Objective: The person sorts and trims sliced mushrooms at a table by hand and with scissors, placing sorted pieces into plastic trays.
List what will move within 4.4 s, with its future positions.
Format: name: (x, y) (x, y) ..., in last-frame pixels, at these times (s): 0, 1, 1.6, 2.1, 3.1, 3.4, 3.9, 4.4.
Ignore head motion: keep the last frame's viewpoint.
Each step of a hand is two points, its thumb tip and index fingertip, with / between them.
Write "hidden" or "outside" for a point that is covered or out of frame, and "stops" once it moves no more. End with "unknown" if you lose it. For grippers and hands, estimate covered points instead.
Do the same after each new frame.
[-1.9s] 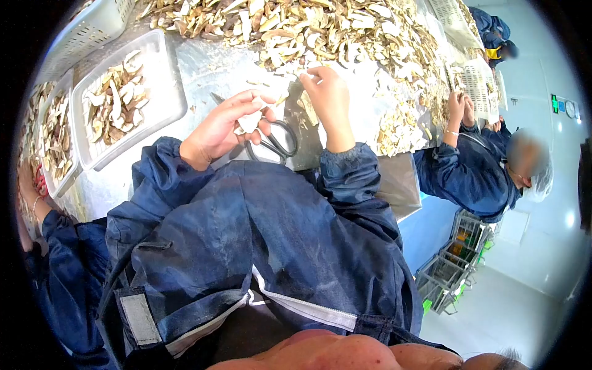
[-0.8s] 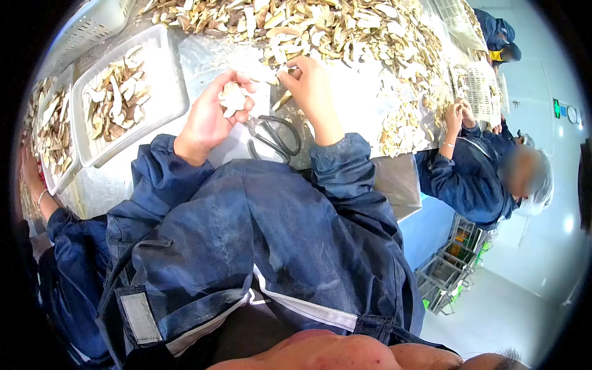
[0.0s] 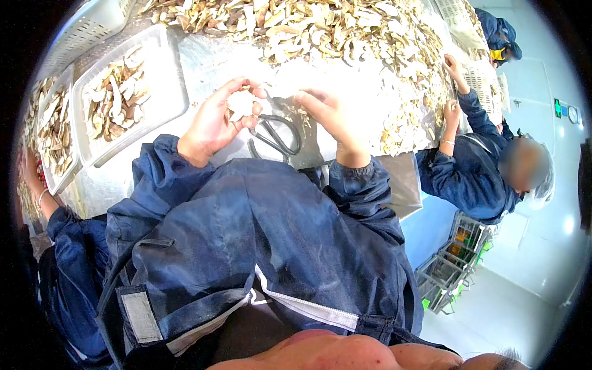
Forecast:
handful of mushroom slices: (240, 104) (243, 100) (237, 101) (235, 101) (221, 93) (238, 100) (238, 106) (243, 120)
brown-edged mushroom slice: hidden hidden hidden hidden hidden (283, 74) (285, 80) (266, 94)
left hand: (239, 80)/(256, 85) (223, 68)/(257, 76) (225, 71)/(250, 79) (224, 70)/(248, 77) (213, 69)/(229, 68) (229, 71)/(254, 74) (239, 82)/(253, 81) (259, 98)/(272, 96)
right hand: (297, 97)/(294, 95) (277, 77)/(280, 74) (284, 64)/(292, 62) (289, 73)/(290, 79) (279, 72)/(282, 72) (288, 61)/(287, 63) (290, 89)/(297, 90) (275, 99)/(269, 110)

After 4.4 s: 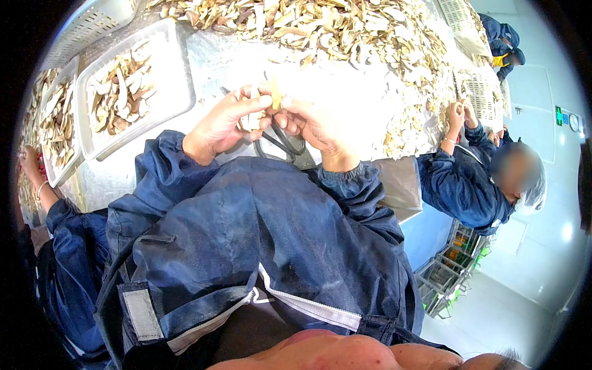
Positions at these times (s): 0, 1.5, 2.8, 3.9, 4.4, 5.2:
handful of mushroom slices: (251, 118) (184, 74) hidden hidden hidden hidden
brown-edged mushroom slice: (275, 93) (208, 60) hidden hidden hidden hidden
left hand: (268, 97)/(280, 96) (206, 70)/(201, 64) (246, 79)/(254, 59) (293, 82)/(301, 87) stops
right hand: (283, 99)/(277, 110) (318, 65)/(320, 69) (317, 85)/(311, 79) (330, 75)/(336, 70) (329, 83)/(333, 82) (327, 78)/(331, 76)

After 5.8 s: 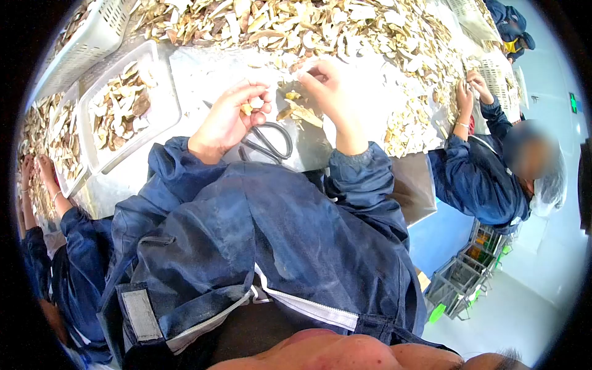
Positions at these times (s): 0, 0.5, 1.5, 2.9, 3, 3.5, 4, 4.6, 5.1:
handful of mushroom slices: (253, 105) (260, 110) (250, 107) (264, 100) (264, 98) (258, 111) (269, 108) (254, 110) (257, 115)
thin pale mushroom slice: hidden hidden (305, 82) (278, 92) (275, 93) (274, 95) (277, 104) hidden hidden
left hand: (260, 87)/(268, 88) (267, 91)/(275, 95) (256, 86)/(268, 77) (282, 99)/(282, 88) (279, 97)/(281, 86) (267, 93)/(275, 84) (282, 109)/(285, 101) (252, 88)/(271, 91) (257, 94)/(272, 99)
right hand: (299, 78)/(301, 72) (291, 81)/(285, 77) (309, 87)/(307, 88) (286, 96)/(289, 96) (293, 93)/(293, 95) (309, 93)/(306, 87) (288, 105)/(289, 107) (301, 84)/(305, 78) (298, 62)/(307, 60)

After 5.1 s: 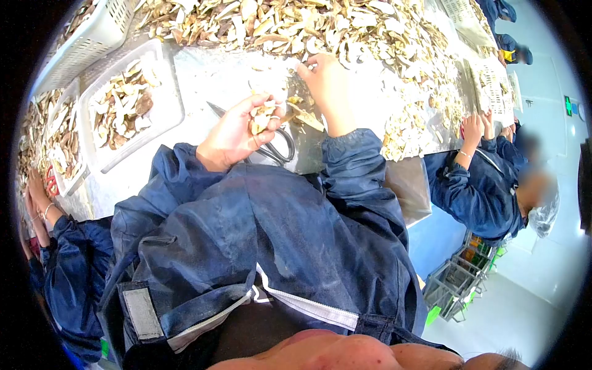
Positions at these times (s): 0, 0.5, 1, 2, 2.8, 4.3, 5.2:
handful of mushroom slices: (262, 117) (250, 107) (230, 108) (272, 111) (260, 113) (261, 118) (274, 111)
small heap of mushroom trimmings: (305, 117) (305, 117) (295, 124) hidden hidden hidden hidden
left hand: (262, 97)/(277, 103) (243, 86)/(265, 85) (222, 84)/(241, 85) (262, 82)/(289, 89) (257, 85)/(275, 88) (272, 96)/(275, 92) (270, 81)/(287, 86)
right hand: (301, 66)/(310, 65) (272, 90)/(270, 90) (288, 103)/(288, 90) (304, 86)/(300, 88) (308, 85)/(303, 89) (315, 119)/(323, 103) (325, 83)/(326, 84)

